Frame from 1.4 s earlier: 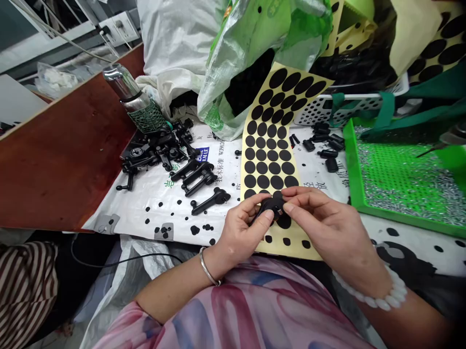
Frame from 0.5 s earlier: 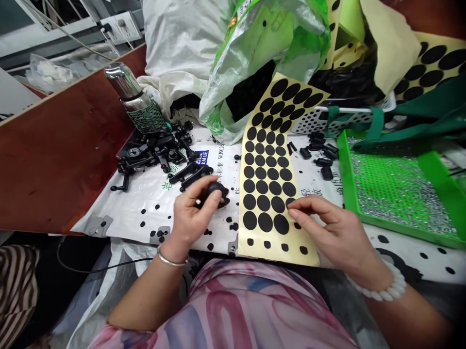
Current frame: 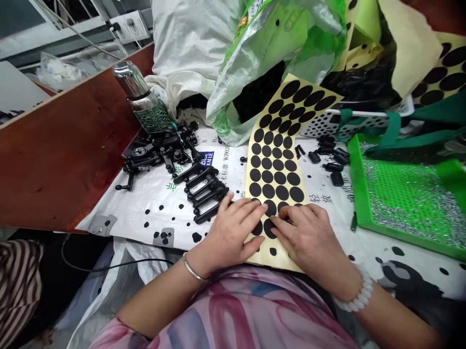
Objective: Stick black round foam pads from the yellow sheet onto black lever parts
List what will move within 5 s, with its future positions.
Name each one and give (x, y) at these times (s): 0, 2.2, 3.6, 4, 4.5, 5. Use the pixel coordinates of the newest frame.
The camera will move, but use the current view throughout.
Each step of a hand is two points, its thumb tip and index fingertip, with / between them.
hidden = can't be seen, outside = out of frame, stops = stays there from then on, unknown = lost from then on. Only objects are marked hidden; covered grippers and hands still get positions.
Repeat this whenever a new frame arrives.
black plastic crank lever: hidden (241, 166) (299, 223) (297, 225) (292, 225) (289, 226)
black round foam pad: (270, 229) hidden (331, 226) (316, 224) (313, 225) (308, 225)
yellow sheet of black pads: (275, 169) (286, 172) stops
left hand: (260, 233)/(264, 204) (238, 154)/(240, 167) (324, 249)/(305, 206) (319, 254)/(307, 208) (309, 249)/(302, 207) (309, 248)/(301, 207)

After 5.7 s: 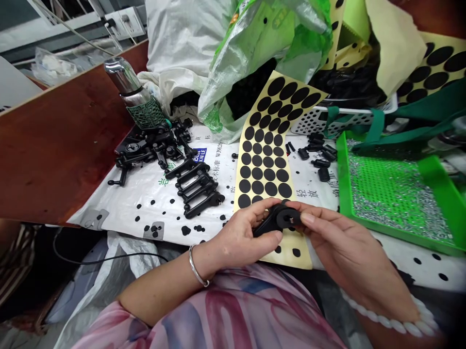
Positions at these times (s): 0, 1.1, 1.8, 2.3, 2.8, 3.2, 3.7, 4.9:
black plastic crank lever: (272, 220) (271, 214) (269, 217) (258, 220) (260, 222) (260, 222) (256, 221) (263, 218)
black round foam pad: (288, 218) (281, 211) (279, 209) (268, 204) (271, 207) (272, 210) (266, 207) (269, 206)
left hand: (284, 237)/(283, 201) (282, 221)/(280, 202) (275, 206)/(278, 202) (262, 196)/(267, 199) (269, 202)/(267, 200) (267, 201)/(268, 202) (265, 199)/(263, 199) (278, 207)/(265, 201)
right hand: (301, 214)/(295, 211) (294, 212)/(296, 220) (293, 199)/(293, 201) (282, 203)/(278, 202) (264, 214)/(270, 202) (284, 203)/(274, 203) (280, 208)/(272, 202) (287, 215)/(280, 204)

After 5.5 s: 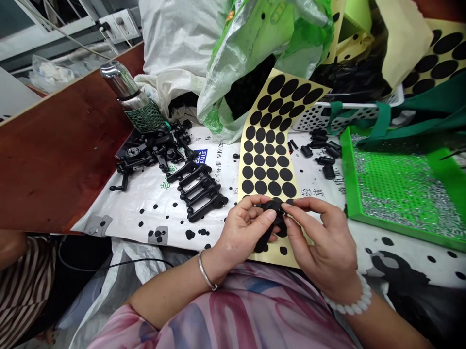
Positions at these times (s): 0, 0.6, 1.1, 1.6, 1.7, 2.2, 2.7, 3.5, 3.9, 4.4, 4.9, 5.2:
black plastic crank lever: (268, 221) (269, 221) (269, 222) (272, 223) (271, 222) (271, 220) (275, 215) (275, 213) (275, 213) (274, 218) (266, 225) (266, 223)
left hand: (283, 212)/(270, 203) (285, 213)/(273, 203) (283, 209)/(272, 203) (287, 213)/(275, 206) (286, 212)/(275, 205) (285, 209)/(274, 203) (285, 225)/(276, 204) (285, 221)/(277, 204) (282, 220)/(277, 203) (285, 203)/(273, 202) (281, 203)/(273, 203) (279, 200)/(271, 201)
right hand: (292, 219)/(283, 204) (291, 216)/(286, 212) (292, 217)/(285, 203) (296, 217)/(291, 210) (295, 218)/(290, 213) (291, 219)/(285, 205) (297, 211)/(295, 211) (293, 206)/(295, 210) (294, 207)/(295, 210) (291, 210)/(291, 210) (303, 213)/(298, 206) (298, 208)/(293, 201)

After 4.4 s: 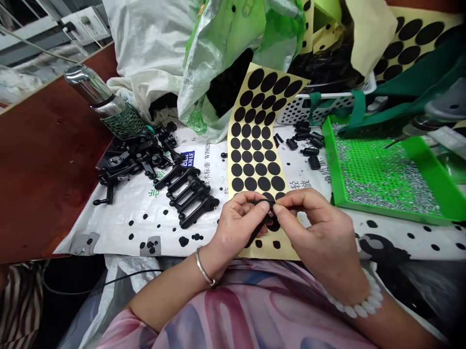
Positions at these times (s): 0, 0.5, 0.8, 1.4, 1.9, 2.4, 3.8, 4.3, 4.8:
black plastic crank lever: (264, 216) (257, 224) (257, 222) (258, 216) (261, 208) (262, 206) (260, 213) (272, 202) (268, 207)
black round foam pad: (269, 209) (267, 206) (267, 204) (265, 204) (267, 202) (267, 201) (262, 191) (262, 186) (260, 204)
left hand: (273, 201)/(263, 200) (269, 200)/(262, 201) (267, 198)/(261, 199) (269, 198)/(258, 194) (269, 201)/(260, 195) (268, 202)/(260, 195) (261, 192)/(260, 187) (253, 187)/(257, 182) (254, 185)/(264, 191)
right hand: (280, 207)/(279, 207) (291, 208)/(285, 202) (286, 204)/(280, 198) (278, 203)/(277, 204) (273, 203)/(277, 209) (275, 200)/(280, 207) (292, 210)/(278, 198) (270, 210)/(270, 186) (281, 213)/(268, 197)

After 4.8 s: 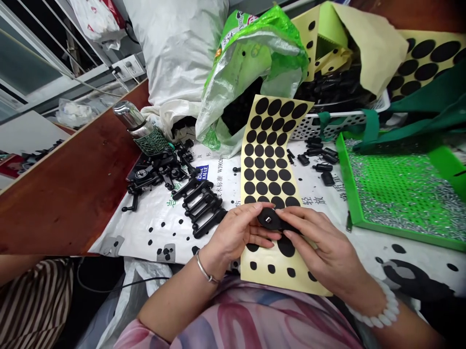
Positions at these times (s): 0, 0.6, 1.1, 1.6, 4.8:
black plastic crank lever: (277, 222) (276, 226) (224, 211) (201, 188) (214, 199)
black round foam pad: (269, 219) (273, 223) (205, 201) hidden hidden
left hand: (262, 200)/(274, 206) (275, 206)/(280, 215) (205, 192)/(213, 194) (208, 194)/(197, 179) (190, 169)/(193, 171)
right hand: (291, 229)/(276, 212) (278, 215)/(278, 222) (277, 211)/(270, 206) (287, 227)/(281, 223) unknown

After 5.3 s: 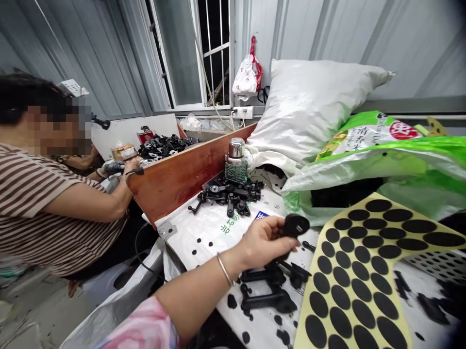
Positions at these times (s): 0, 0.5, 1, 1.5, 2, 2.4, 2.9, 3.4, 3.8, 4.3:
black plastic crank lever: (293, 228) (322, 297) (332, 320) (333, 324) (336, 320) (335, 319) (328, 325) (325, 333) (323, 341) (235, 233)
black round foam pad: hidden (388, 347) (358, 329) (357, 331) (352, 325) (345, 320) (339, 317) (342, 320) (340, 330) hidden
left hand: (302, 239)/(296, 230) (336, 325)/(323, 281) outside/(340, 298) outside/(346, 303) (354, 345)/(346, 307) (347, 333)/(339, 303) (344, 325)/(337, 302) (338, 310)/(335, 304) (340, 317)/(332, 309) (250, 241)/(243, 225)

